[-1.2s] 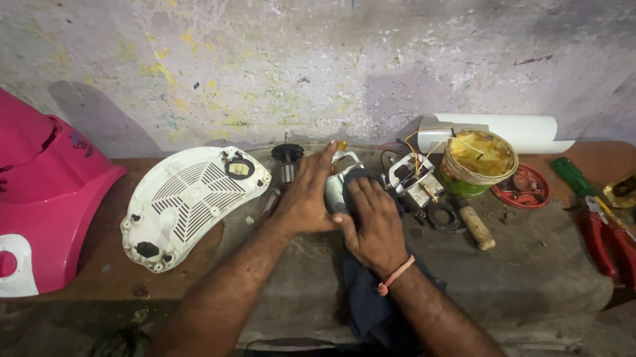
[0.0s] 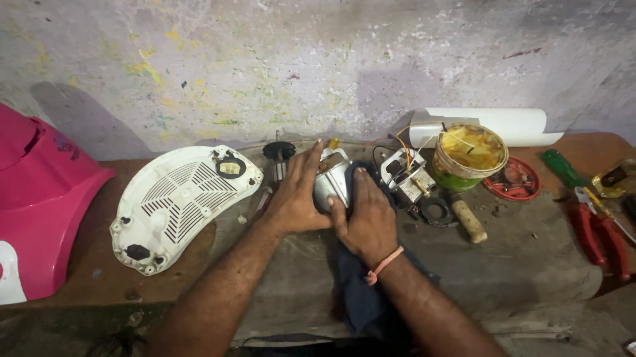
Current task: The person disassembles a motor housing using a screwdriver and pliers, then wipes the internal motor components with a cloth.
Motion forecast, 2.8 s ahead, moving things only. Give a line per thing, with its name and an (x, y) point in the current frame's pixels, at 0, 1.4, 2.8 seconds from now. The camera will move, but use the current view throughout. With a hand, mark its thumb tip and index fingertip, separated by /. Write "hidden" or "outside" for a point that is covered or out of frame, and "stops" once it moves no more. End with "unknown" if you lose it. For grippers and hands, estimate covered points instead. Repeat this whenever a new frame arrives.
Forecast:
right hand: (334, 200)/(357, 170) (331, 202)/(350, 169) (337, 211)/(332, 185)

